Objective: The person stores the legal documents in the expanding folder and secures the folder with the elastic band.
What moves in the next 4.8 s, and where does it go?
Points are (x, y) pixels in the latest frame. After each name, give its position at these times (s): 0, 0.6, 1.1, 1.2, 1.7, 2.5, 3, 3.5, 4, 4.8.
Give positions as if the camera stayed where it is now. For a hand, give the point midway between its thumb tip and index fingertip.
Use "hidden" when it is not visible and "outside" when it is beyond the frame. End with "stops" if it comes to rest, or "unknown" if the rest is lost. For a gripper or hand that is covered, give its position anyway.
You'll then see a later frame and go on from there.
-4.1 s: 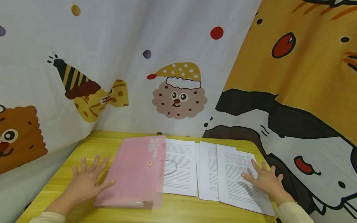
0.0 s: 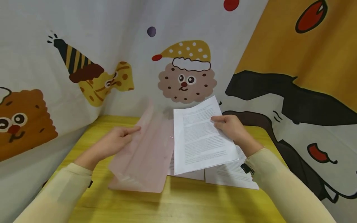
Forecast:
pink expanding folder: (144, 153) (143, 154) (142, 160) (142, 160) (142, 161) (150, 161) (156, 159) (155, 159) (154, 162) (147, 160)
stack of printed documents: (202, 136) (201, 157) (191, 155) (193, 156) (187, 164) (164, 164) (166, 161) (165, 162) (163, 165) (154, 162)
stack of printed documents: (234, 173) (234, 173) (234, 173) (234, 173) (234, 173) (234, 173) (234, 173) (234, 173) (225, 153) (242, 157)
left hand: (138, 131) (143, 133) (147, 139) (148, 137) (150, 137) (157, 139) (159, 137) (159, 140) (159, 142) (148, 140)
right hand: (214, 122) (203, 136) (198, 141) (199, 141) (196, 148) (181, 150) (178, 151) (249, 148) (248, 153) (258, 148)

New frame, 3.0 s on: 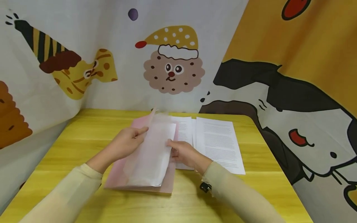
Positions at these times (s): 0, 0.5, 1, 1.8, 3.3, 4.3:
pink expanding folder: (144, 154) (143, 154) (142, 156) (135, 156) (130, 158) (146, 160)
stack of printed documents: (155, 155) (154, 156) (151, 159) (142, 157) hidden hidden
stack of printed documents: (219, 144) (219, 144) (212, 145) (229, 148) (177, 168) (154, 164)
left hand: (146, 131) (147, 134) (146, 137) (135, 135) (137, 138) (153, 136)
right hand: (167, 144) (236, 137) (235, 142) (245, 138) (193, 149) (167, 153)

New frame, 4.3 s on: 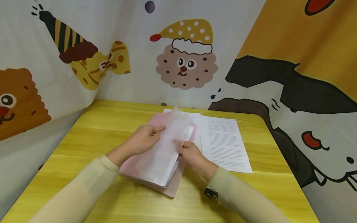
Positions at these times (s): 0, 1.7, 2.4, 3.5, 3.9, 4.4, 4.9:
stack of printed documents: (224, 144) (224, 144) (224, 143) (209, 140) (202, 165) (190, 150) (175, 150)
left hand: (164, 130) (167, 139) (168, 142) (160, 135) (161, 134) (164, 137) (166, 134)
right hand: (176, 147) (237, 136) (242, 138) (222, 131) (210, 149) (202, 142) (189, 141)

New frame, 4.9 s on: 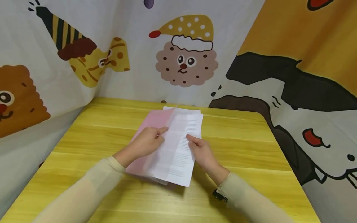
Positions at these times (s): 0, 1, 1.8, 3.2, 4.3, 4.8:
pink expanding folder: (152, 146) (159, 148) (159, 149) (154, 150) (150, 149) (149, 150)
stack of printed documents: (175, 148) (170, 151) (169, 151) (164, 153) (159, 160) (160, 156)
stack of printed documents: (186, 111) (186, 111) (186, 111) (187, 130) (206, 134) (211, 133)
right hand: (189, 140) (180, 139) (193, 139) (197, 128) (216, 128) (218, 132)

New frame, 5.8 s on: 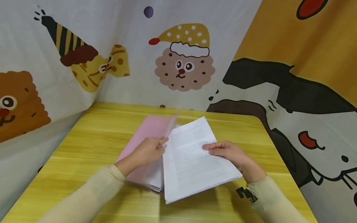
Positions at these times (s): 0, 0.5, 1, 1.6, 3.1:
stack of printed documents: (195, 159) (179, 158) (176, 149) (175, 146) hidden
right hand: (207, 150) (192, 151) (190, 146) (186, 143) unknown

